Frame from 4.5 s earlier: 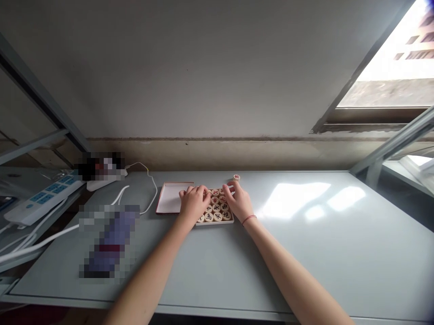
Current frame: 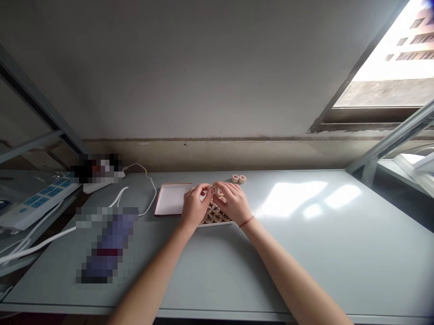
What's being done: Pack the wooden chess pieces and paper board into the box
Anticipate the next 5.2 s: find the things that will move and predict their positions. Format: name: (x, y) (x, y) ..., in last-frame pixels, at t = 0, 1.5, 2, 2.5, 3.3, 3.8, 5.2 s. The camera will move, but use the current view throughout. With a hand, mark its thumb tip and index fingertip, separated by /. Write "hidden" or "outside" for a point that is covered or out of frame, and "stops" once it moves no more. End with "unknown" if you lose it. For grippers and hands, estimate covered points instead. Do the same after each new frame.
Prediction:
round wooden chess piece, red character: hidden hidden hidden hidden (222, 186) (257, 183) hidden
round wooden chess piece, red character: hidden hidden hidden hidden hidden (201, 186) (256, 180)
left hand: (212, 190)/(212, 189) (210, 196)/(212, 183) (208, 196)/(212, 187) (211, 192)/(211, 198) (221, 185)/(220, 187) (203, 188)/(201, 184) (208, 196)/(212, 191)
right hand: (215, 194)/(212, 187) (246, 179)/(246, 177) (250, 184)/(248, 181) (227, 186)/(224, 189) (221, 193)/(219, 185) (258, 183)/(258, 182) (256, 183)/(255, 181)

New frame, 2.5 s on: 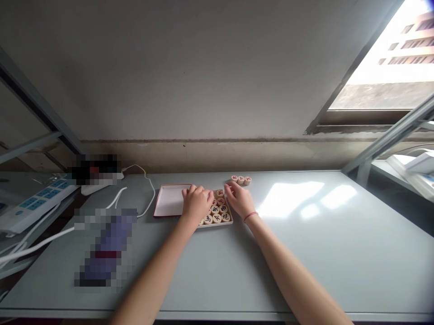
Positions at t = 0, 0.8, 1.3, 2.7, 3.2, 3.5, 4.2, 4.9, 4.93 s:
round wooden chess piece, red character: hidden (222, 186) (256, 184) hidden hidden hidden hidden hidden hidden
round wooden chess piece, red character: hidden hidden (202, 186) (255, 180) stops
round wooden chess piece, red character: hidden hidden hidden hidden hidden hidden (199, 202) (237, 188) (237, 188)
left hand: (211, 193)/(211, 198) (220, 185)/(220, 187) (203, 189)/(201, 184) (207, 196)/(212, 191) (194, 194)/(200, 194) (196, 198)/(197, 204) (198, 199)/(199, 200) (199, 188)/(198, 182) (199, 189)/(198, 182)
right hand: (226, 186)/(224, 189) (221, 193)/(218, 185) (257, 183)/(257, 182) (256, 183)/(254, 182) (240, 183)/(235, 179) (220, 189)/(226, 202) (221, 188)/(222, 198) (235, 187)/(235, 187) (235, 187)/(235, 188)

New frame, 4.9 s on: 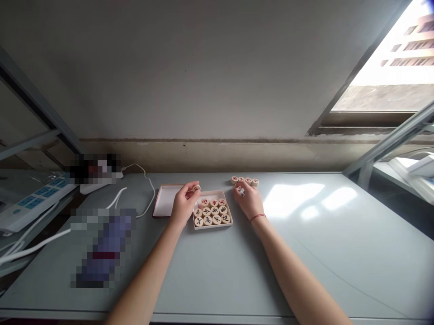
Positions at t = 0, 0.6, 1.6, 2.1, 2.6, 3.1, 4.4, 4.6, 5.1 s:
round wooden chess piece, red character: (197, 187) (211, 193) (237, 184) stops
round wooden chess piece, red character: hidden hidden hidden hidden (212, 195) (244, 192) hidden hidden hidden
round wooden chess piece, red character: hidden hidden hidden hidden hidden (203, 190) (244, 185) stops
left hand: (199, 190)/(198, 183) (208, 199)/(213, 187) (201, 197)/(204, 195) (207, 203)/(205, 206) (209, 194)/(210, 194) (204, 194)/(205, 188) (210, 200)/(214, 193) stops
right hand: (235, 188)/(235, 188) (214, 194)/(214, 190) (237, 190)/(236, 186) (218, 192)/(221, 204) (211, 200)/(210, 193) (245, 193)/(247, 195) (245, 190)/(243, 187) (245, 190)/(243, 186) (219, 191)/(221, 202)

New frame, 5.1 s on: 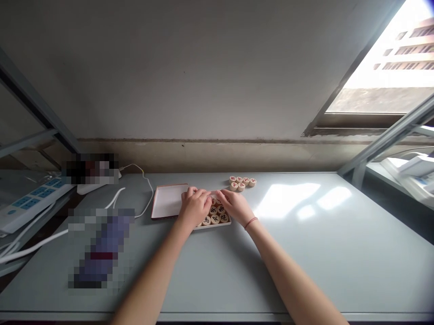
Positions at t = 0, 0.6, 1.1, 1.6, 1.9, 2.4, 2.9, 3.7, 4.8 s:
purple smartphone: (104, 250) (104, 250) (104, 250) (104, 250) (104, 250) (104, 250) (104, 250) (113, 238) hidden
round wooden chess piece, red character: hidden (211, 196) (250, 181) (244, 188) (249, 190) hidden hidden hidden hidden
round wooden chess piece, red character: hidden hidden (203, 188) (207, 192) (213, 195) (247, 183) (251, 188) stops
left hand: (209, 198)/(213, 196) (211, 196)/(210, 196) (203, 191)/(203, 186) (209, 197)/(209, 187) (213, 203)/(218, 191) (217, 203)/(221, 195) (213, 202)/(219, 200) (134, 228)/(121, 223) unknown
right hand: (218, 191)/(219, 201) (220, 194)/(216, 189) (246, 183)/(248, 175) (238, 186)/(238, 187) (212, 201)/(214, 203) (245, 187)/(246, 184) (250, 190)/(253, 191) (246, 189)/(248, 182) (246, 190)/(247, 182)

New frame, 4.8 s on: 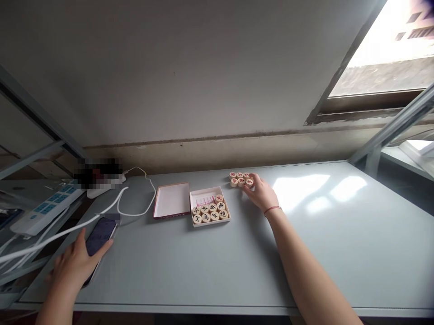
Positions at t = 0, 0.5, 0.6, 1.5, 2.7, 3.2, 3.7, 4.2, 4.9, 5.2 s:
round wooden chess piece, red character: (219, 199) (219, 199) (219, 199) (214, 194) (253, 186) (253, 186) hidden hidden hidden hidden
round wooden chess piece, red character: hidden hidden hidden hidden (214, 189) (261, 179) (255, 184) stops
round wooden chess piece, black character: hidden hidden hidden hidden hidden hidden hidden hidden (195, 209) (193, 199)
right hand: (245, 186)/(247, 177) (248, 185)/(249, 181) (246, 183)/(247, 181) (223, 193)/(221, 190) (214, 195)/(214, 194) (259, 181)/(262, 176) (257, 187)/(256, 184) (221, 190)/(222, 198) (217, 193)/(222, 204) (213, 198)/(214, 190)

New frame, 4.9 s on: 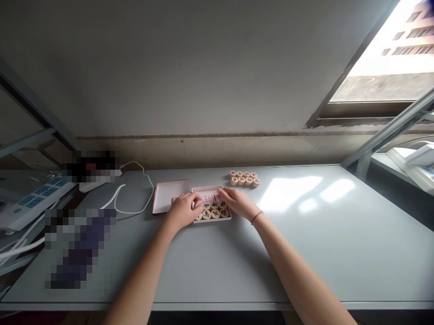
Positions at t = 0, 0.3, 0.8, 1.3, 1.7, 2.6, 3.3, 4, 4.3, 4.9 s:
round wooden chess piece, black character: (197, 205) (196, 194) (234, 182) (234, 188) (231, 188) hidden hidden hidden hidden hidden
round wooden chess piece, black character: hidden hidden (198, 190) (201, 191) (207, 195) (235, 186) stops
round wooden chess piece, black character: hidden hidden hidden hidden hidden hidden hidden (209, 194) (242, 180) (243, 188)
left hand: (200, 204)/(202, 203) (201, 195)/(199, 187) (202, 190)/(199, 187) (206, 193)/(203, 187) (214, 196)/(211, 194) (208, 197)/(211, 197) (204, 200)/(205, 204) (209, 195)/(209, 195) (203, 191)/(201, 188) (207, 196)/(208, 189)
right hand: (219, 190)/(223, 201) (216, 194)/(217, 187) (232, 187)/(230, 182) (235, 190)/(235, 192) (212, 200)/(207, 195) (234, 189)/(234, 187) (225, 187)/(226, 192) (212, 202)/(210, 193) (238, 185)/(237, 177) (240, 189)/(240, 187)

